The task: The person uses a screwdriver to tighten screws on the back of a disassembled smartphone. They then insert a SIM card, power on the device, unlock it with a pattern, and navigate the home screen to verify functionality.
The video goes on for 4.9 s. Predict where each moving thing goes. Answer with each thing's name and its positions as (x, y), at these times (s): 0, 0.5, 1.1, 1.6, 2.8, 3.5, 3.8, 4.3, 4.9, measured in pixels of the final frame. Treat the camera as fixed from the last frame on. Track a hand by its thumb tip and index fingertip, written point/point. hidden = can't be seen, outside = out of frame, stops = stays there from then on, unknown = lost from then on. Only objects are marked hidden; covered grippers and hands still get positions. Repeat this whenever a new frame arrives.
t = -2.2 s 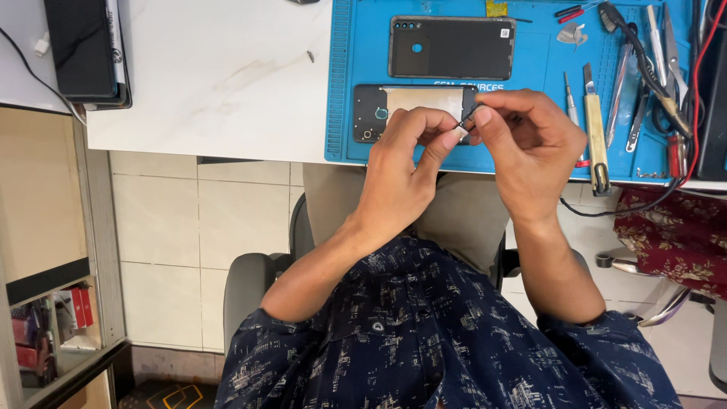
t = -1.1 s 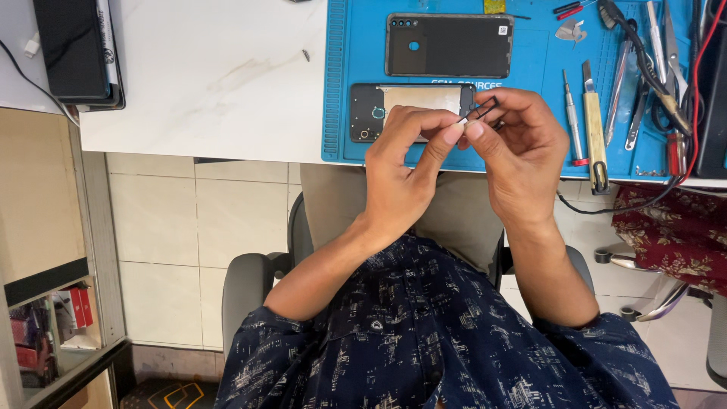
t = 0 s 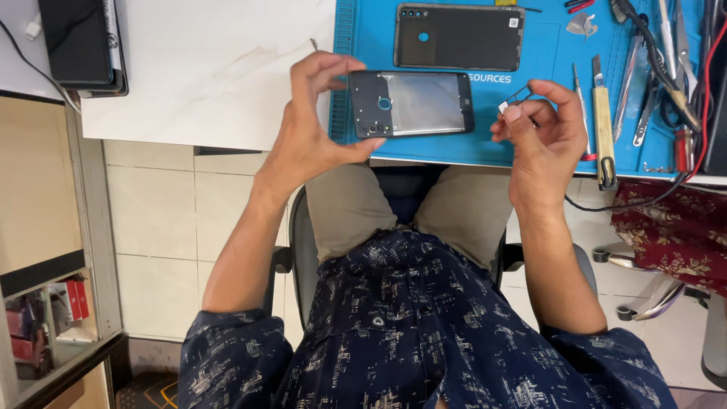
black smartphone: (411, 103) (467, 88) (488, 95) (424, 96) (425, 102) (426, 26) (442, 44) (458, 52) (455, 53)
black SIM tray with white SIM card: (515, 99) (533, 97) (535, 94) (522, 54) (490, 78) hidden hidden hidden hidden
left hand: (386, 147)/(342, 65) (501, 135)/(466, 35) (523, 167)/(462, 26) (411, 74)/(470, 48) (419, 112)/(469, 53) (452, 66)/outside (441, 45)/outside outside/(521, 20) outside/(515, 9)
right hand: (511, 110)/(535, 92) (531, 111)/(550, 95) (532, 110)/(556, 91) (517, 71)/(547, 37) (487, 105)/(490, 79) (505, 96)/(515, 58) (458, 125)/(456, 110) (468, 137)/(464, 126) (538, 118)/(487, 112)

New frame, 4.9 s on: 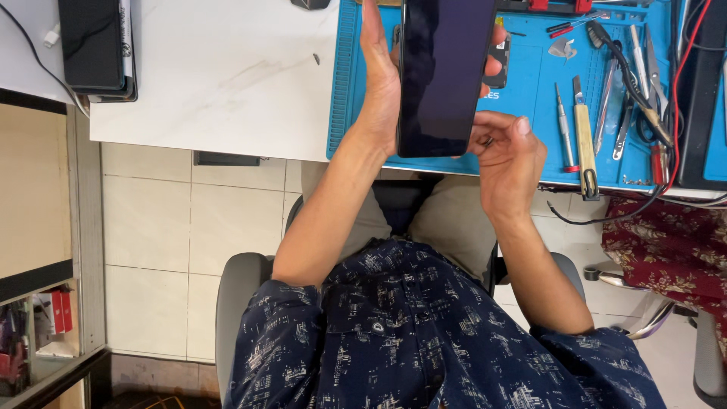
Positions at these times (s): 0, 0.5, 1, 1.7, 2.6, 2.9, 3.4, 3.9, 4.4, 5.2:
left hand: (369, 6)/(497, 29) (376, 8)/(490, 48) (373, 5)/(503, 22) (373, 5)/(498, 19) (381, 14)/(497, 44) (379, 9)/(490, 50) (380, 9)/(502, 24) (384, 11)/(504, 32) (380, 13)/(490, 45) (384, 28)/(459, 31)
right hand: (521, 128)/(475, 123) (508, 128)/(475, 129) (505, 126)/(474, 129) (509, 128)/(487, 122) (551, 31)/(539, 10) (528, 61)/(513, 57) (530, 58)/(513, 60) (532, 57)/(513, 61) (549, 59)/(532, 47) (536, 88)/(578, 8)

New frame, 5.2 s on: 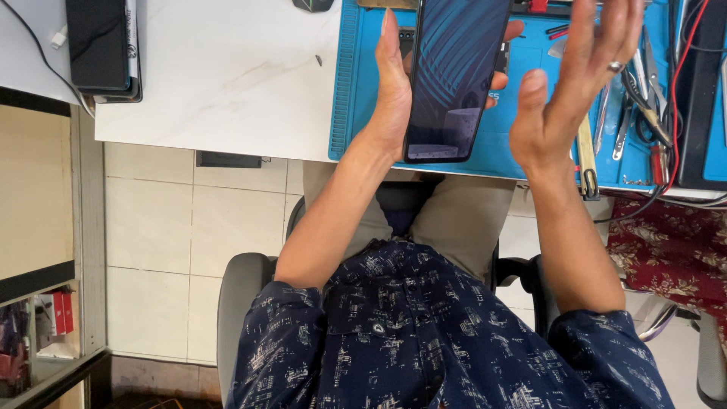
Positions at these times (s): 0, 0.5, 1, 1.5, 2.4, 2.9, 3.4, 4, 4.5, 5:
left hand: (386, 29)/(460, 33) (388, 16)/(507, 23) (377, 16)/(497, 16) (386, 17)/(505, 23) (390, 10)/(499, 23) (405, 11)/(499, 26) (410, 15)/(501, 26) (410, 17)/(499, 24) (410, 18)/(499, 25) (412, 25)/(490, 30)
right hand: (536, 87)/(577, 9) (462, 158)/(461, 117) (498, 165)/(488, 129) (462, 161)/(468, 118) (507, 134)/(498, 120) (499, 127)/(487, 125) (497, 129)/(484, 126) (494, 129)/(482, 126) (495, 130)/(485, 124) (509, 126)/(526, 86)

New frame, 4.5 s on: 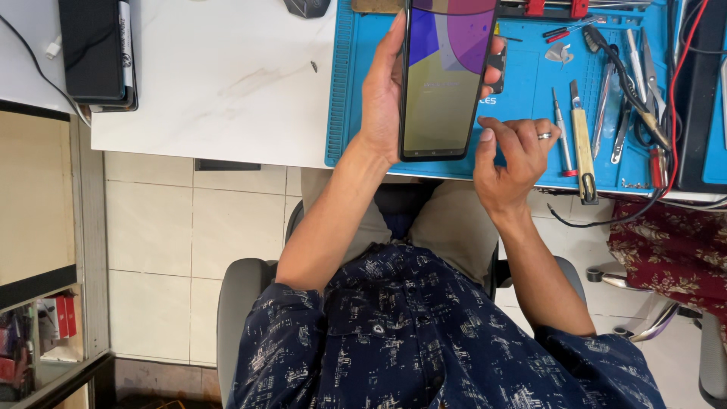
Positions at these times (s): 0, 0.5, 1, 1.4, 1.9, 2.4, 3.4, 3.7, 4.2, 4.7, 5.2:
black smartphone: (445, 73) (444, 82) (443, 63) (450, 48) (436, 67) (440, 69) stops
left hand: (401, 27)/(491, 33) (405, 33)/(483, 37) (394, 32)/(481, 45) (403, 70)/(475, 67) (397, 78)/(451, 76) (399, 79)/(454, 79) (402, 80)/(453, 85) (404, 80)/(451, 80) (401, 92)/(432, 86) (399, 87)/(455, 79) (401, 88)/(443, 79)
right hand: (491, 135)/(481, 128) (504, 133)/(521, 91) (475, 146)/(446, 136) (472, 135)/(448, 131) (480, 120)/(476, 145) (475, 123)/(478, 142) (506, 116)/(485, 107) (528, 93)/(496, 103) (422, 118)/(433, 58) (481, 125)/(483, 88) (432, 134)/(433, 90)

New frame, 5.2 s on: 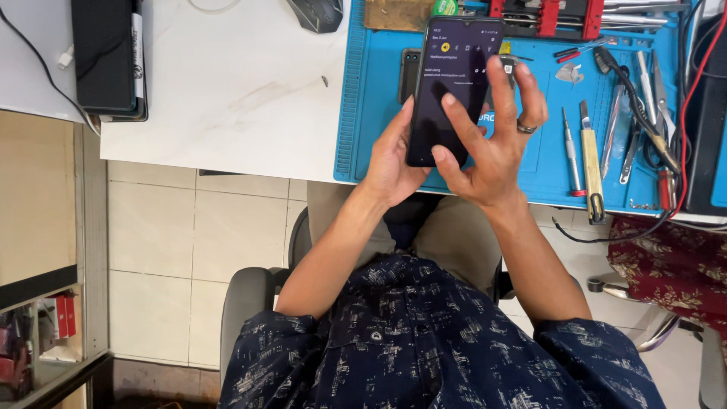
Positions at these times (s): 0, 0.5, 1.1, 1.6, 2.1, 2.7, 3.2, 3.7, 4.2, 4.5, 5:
left hand: (412, 106)/(455, 98) (415, 98)/(464, 103) (412, 94)/(456, 95) (414, 96)/(461, 99) (413, 98)/(462, 100) (414, 99)/(460, 100) (415, 100)/(460, 100) (413, 90)/(468, 97) (408, 91)/(465, 101) (415, 87)/(469, 95) (417, 85)/(481, 90)
right hand: (444, 154)/(446, 111) (526, 108)/(531, 88) (447, 188)/(437, 167) (518, 116)/(505, 104) (508, 115)/(491, 109) (504, 115)/(487, 111) (505, 114)/(486, 110) (502, 116)/(486, 113) (500, 117)/(485, 113) (502, 117)/(487, 114) (502, 119)/(491, 118)

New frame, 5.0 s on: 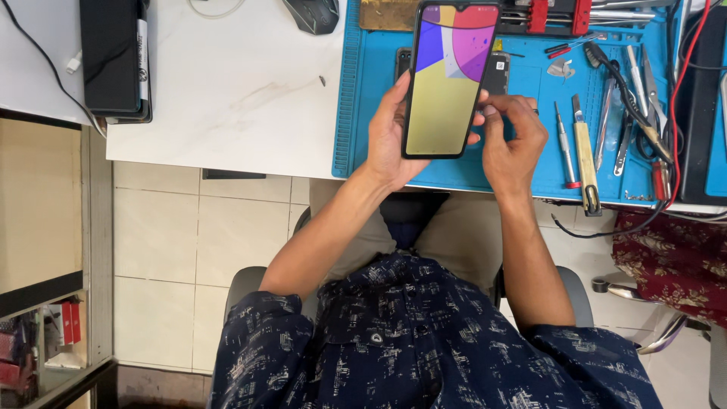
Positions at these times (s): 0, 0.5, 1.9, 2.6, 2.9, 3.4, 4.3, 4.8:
black smartphone: (449, 81) (449, 87) (451, 93) (446, 96) stops
left hand: (409, 80)/(471, 84) (411, 86)/(472, 90) (414, 90)/(457, 94) (409, 93)/(469, 93) (406, 93)/(464, 88) (410, 91)/(459, 96) (410, 94)/(472, 98) (410, 93)/(469, 96)
right hand: (495, 114)/(483, 113) (495, 114)/(483, 112) (448, 162)/(447, 134) (525, 63)/(517, 47) (466, 152)/(458, 121) (496, 100)/(504, 55) (517, 83)/(528, 45) (519, 81)/(512, 65)

